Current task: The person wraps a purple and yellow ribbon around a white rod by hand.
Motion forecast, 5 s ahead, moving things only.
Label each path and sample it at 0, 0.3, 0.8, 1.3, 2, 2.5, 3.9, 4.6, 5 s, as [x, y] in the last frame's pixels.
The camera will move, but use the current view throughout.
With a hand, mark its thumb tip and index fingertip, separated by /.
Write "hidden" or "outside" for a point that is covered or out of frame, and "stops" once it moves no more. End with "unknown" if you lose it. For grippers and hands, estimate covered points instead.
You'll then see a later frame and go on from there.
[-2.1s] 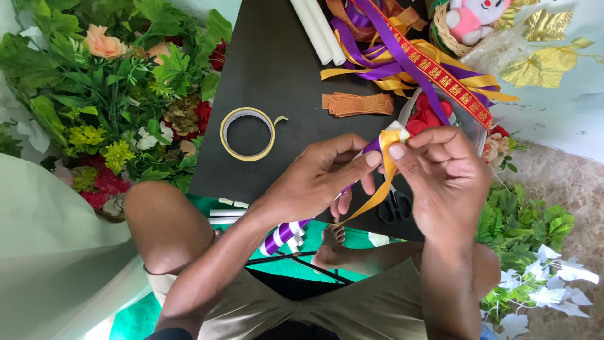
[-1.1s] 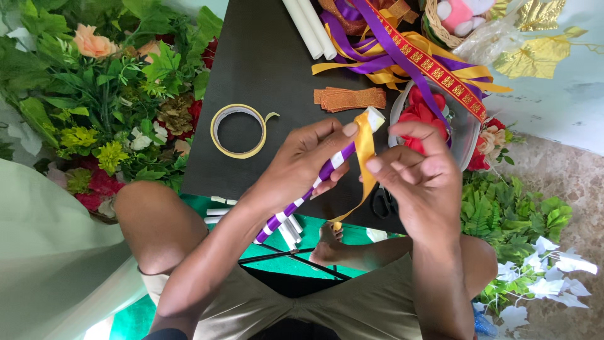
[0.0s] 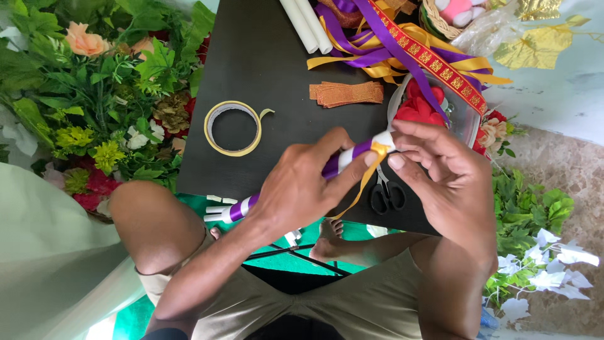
white rod with purple ribbon spiral: [308, 177] [309, 181] [309, 182] [308, 181] [304, 182] [303, 181] [251, 154] [254, 160] [264, 173]
yellow satin ribbon: [364, 183] [368, 187] [367, 191] [366, 192] [362, 194] [360, 194] [307, 172] [313, 175] [323, 192]
small piece of tape: [229, 200] [229, 200] [229, 200] [229, 200] hidden hidden hidden hidden [376, 181]
left hand: [370, 160]/[342, 162] [374, 170]/[348, 167] [376, 172]/[347, 172] [377, 171]/[351, 167] [375, 173]/[347, 177] [374, 170]/[343, 174] [315, 130]/[294, 139] [324, 141]/[298, 147] [342, 167]/[315, 167]
right hand: [392, 159]/[397, 125] [388, 163]/[388, 138] [391, 164]/[390, 145] [389, 163]/[388, 144] [388, 166]/[387, 149] [384, 166]/[383, 147] [250, 207]/[246, 209] [247, 238]/[255, 234] [392, 185]/[394, 186]

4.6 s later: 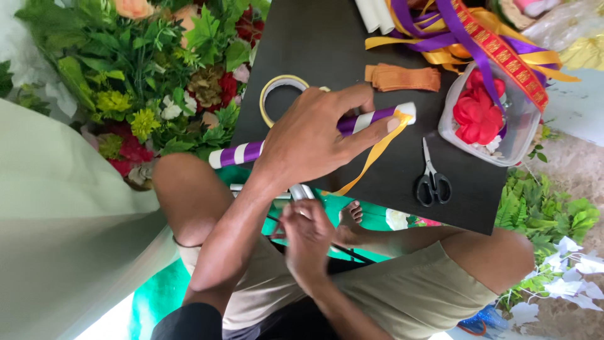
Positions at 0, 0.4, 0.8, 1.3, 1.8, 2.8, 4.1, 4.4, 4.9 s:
white rod with purple ribbon spiral: [312, 135] [322, 149] [334, 153] [332, 154] [332, 154] [335, 151] [371, 148] [384, 155] [384, 158]
yellow satin ribbon: [374, 156] [382, 174] [391, 177] [389, 178] [390, 178] [394, 173] [432, 155] stops
small piece of tape: hidden [459, 164] [464, 133] [449, 133] [446, 133] [450, 122] [474, 90] [480, 86] [476, 85]
left hand: [392, 121]/[359, 125] [408, 150]/[373, 147] [415, 157]/[383, 153] [419, 155]/[385, 153] [419, 155]/[387, 152] [419, 149]/[383, 148] [429, 114]/[401, 137] [429, 105]/[404, 137] [427, 100]/[420, 132]
right hand: [282, 215]/[291, 212] [452, 173]/[453, 175] [437, 151]/[442, 154] [426, 156]/[432, 151] [426, 156]/[433, 150] [427, 150]/[443, 125] [430, 135]/[431, 141] [433, 131]/[435, 145] [431, 128]/[432, 143]

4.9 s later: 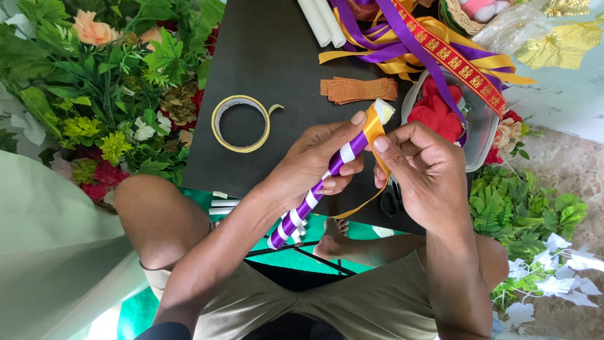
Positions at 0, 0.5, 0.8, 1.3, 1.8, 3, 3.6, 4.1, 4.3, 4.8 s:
white rod with purple ribbon spiral: [330, 176] [332, 177] [333, 180] [332, 182] [346, 170] [342, 170] [344, 170] [344, 171] [343, 174] [348, 171]
left hand: [364, 117]/[365, 148] [364, 117]/[363, 141] [365, 118]/[362, 150] [360, 112]/[366, 151] [365, 119]/[368, 166] [353, 109]/[357, 160] [352, 109]/[358, 158] [353, 108]/[357, 158] [354, 113]/[354, 163] [362, 112]/[369, 169]
right hand: [377, 143]/[381, 156] [377, 143]/[381, 158] [375, 144]/[380, 157] [375, 139]/[370, 155] [375, 132]/[369, 139] [372, 138]/[366, 145] [378, 138]/[372, 147] [376, 138]/[373, 148] [374, 141]/[371, 144] [377, 136]/[366, 145]

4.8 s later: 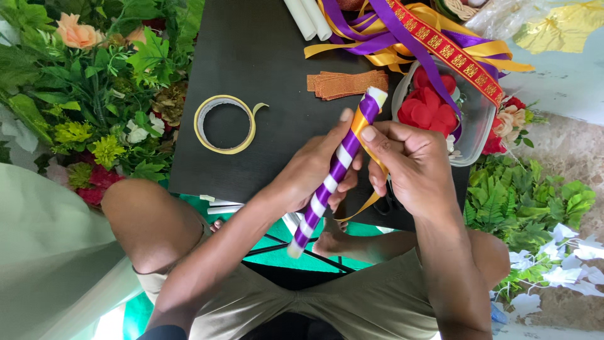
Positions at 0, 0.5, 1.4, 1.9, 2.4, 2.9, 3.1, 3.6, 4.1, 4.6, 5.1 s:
white rod with purple ribbon spiral: [337, 171] [331, 160] [330, 163] [330, 167] [330, 173] [343, 161] [339, 156] [336, 156] [336, 158] [336, 161] [344, 154]
left hand: [349, 109]/[360, 168] [344, 108]/[347, 158] [334, 104]/[341, 156] [335, 107]/[339, 158] [339, 117]/[333, 164] [353, 118]/[361, 166] [352, 116]/[354, 162] [339, 109]/[348, 155] [339, 110]/[347, 156] [341, 115]/[342, 162] [356, 117]/[357, 162]

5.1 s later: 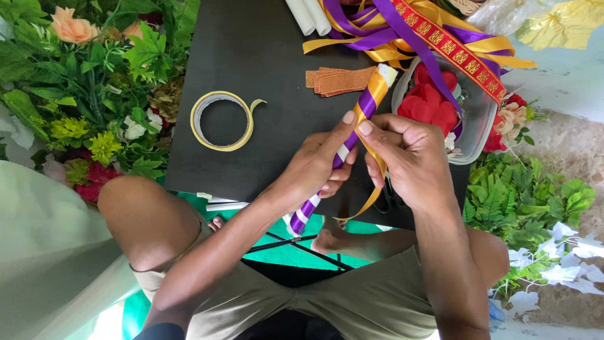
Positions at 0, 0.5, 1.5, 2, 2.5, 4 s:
left hand: [354, 113]/[355, 160] [338, 103]/[343, 152] [335, 102]/[339, 152] [337, 108]/[333, 156] [350, 103]/[363, 163] [338, 103]/[338, 155]

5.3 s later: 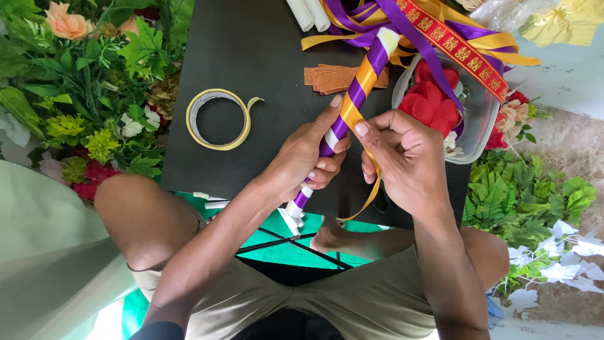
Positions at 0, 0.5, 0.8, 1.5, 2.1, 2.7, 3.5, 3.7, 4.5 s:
white rod with purple ribbon spiral: [342, 124] [343, 128] [344, 132] [349, 132] [346, 120] [347, 120] [350, 126] [355, 123] [353, 110]
left hand: [336, 95]/[341, 149] [334, 98]/[337, 150] [336, 103]/[335, 156] [340, 104]/[347, 161] [342, 101]/[342, 152] [335, 96]/[338, 151] [339, 104]/[335, 158] [348, 100]/[362, 162] [336, 96]/[341, 149]

